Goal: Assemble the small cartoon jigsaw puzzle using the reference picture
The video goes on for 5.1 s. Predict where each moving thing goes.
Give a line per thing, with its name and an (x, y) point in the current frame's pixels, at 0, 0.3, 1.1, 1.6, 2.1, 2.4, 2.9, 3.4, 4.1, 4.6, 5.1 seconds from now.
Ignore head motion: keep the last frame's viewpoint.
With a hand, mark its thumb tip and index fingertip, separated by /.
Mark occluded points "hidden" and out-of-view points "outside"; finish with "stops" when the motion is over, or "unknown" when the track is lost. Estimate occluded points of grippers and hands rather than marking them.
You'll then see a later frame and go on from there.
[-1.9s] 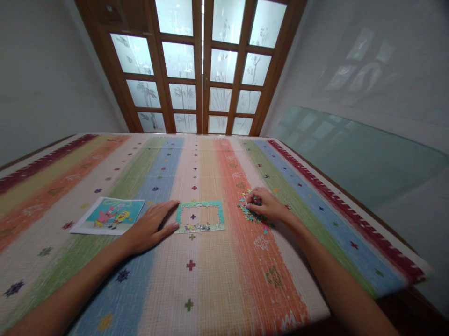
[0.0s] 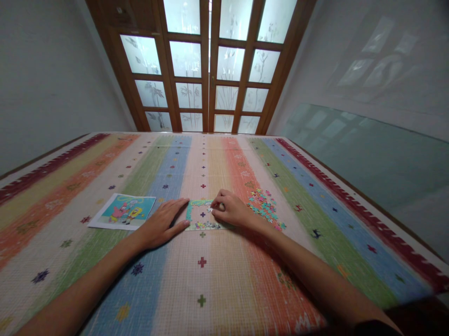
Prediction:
small pastel multicolored puzzle piece: hidden hidden hidden hidden hidden hidden hidden (275, 210) (272, 211) (222, 214) (206, 213)
right hand: (215, 211)/(212, 210) (212, 209)/(209, 208) (210, 208)/(210, 208) (211, 209)/(210, 209) (248, 186)/(241, 188) (273, 197)/(269, 197) (272, 209)/(270, 206) (274, 212)/(277, 212) (270, 214)/(274, 213) (223, 217)/(221, 213) (207, 216)/(207, 214)

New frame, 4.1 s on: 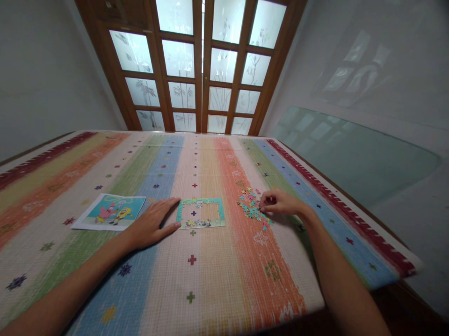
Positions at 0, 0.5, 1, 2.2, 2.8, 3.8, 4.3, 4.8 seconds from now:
small pastel multicolored puzzle piece: (261, 208) (212, 212) (197, 212) stops
small blue patterned puzzle piece: hidden hidden hidden hidden hidden hidden (263, 208) (215, 214)
right hand: (259, 212)/(263, 211) (214, 215)/(212, 212) (198, 215)/(198, 213) (198, 214)/(199, 213) (200, 212)/(199, 213) (262, 208)/(260, 207) (260, 208)/(266, 208) (218, 216)/(214, 215)

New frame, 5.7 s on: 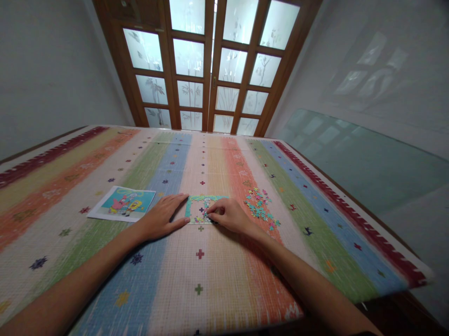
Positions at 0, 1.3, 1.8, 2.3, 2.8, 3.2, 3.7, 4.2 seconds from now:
right hand: (211, 216)/(204, 215) (208, 215)/(203, 214) (208, 214)/(203, 214) (208, 215)/(204, 215) (211, 210)/(206, 212) (223, 204)/(214, 206) (274, 187)/(266, 188) (270, 202)/(267, 198)

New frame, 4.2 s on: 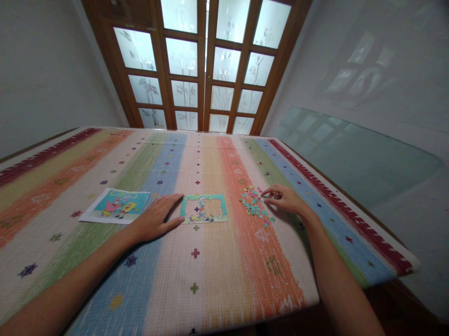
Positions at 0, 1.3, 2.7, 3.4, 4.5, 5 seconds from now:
small turquoise puzzle piece: hidden (260, 212) (217, 205) (204, 200) stops
right hand: (265, 199)/(261, 196) (261, 215)/(263, 215) (220, 206)/(217, 209) (205, 202)/(204, 202) stops

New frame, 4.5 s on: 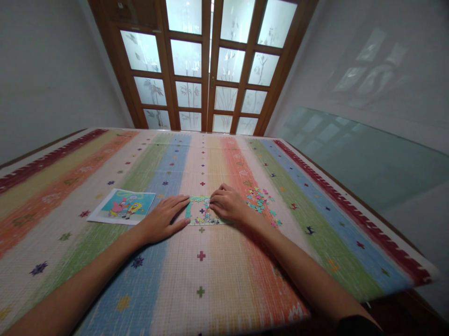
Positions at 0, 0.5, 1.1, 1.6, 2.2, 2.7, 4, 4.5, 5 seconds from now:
small pink and teal puzzle piece: hidden hidden hidden (249, 199) (238, 201) (210, 209) (212, 214) stops
right hand: (209, 206)/(210, 207) (211, 207)/(211, 206) (223, 196)/(221, 197) (252, 200)/(249, 200) (242, 201)/(240, 203) (213, 211)/(209, 210) (213, 221)/(213, 218) (213, 219)/(212, 219) (210, 217)/(212, 218)

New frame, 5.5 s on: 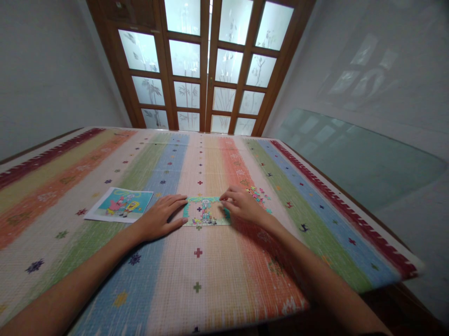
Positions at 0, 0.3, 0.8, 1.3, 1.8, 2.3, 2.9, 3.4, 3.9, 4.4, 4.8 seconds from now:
right hand: (223, 203)/(220, 205) (259, 192)/(255, 193) (259, 206)/(255, 202) (265, 202)/(261, 200) (276, 196)/(268, 196) (270, 199)/(269, 200) (272, 222)/(268, 220) (259, 215)/(256, 215) (256, 216)/(252, 214) (254, 219)/(259, 221) (267, 203)/(261, 200)

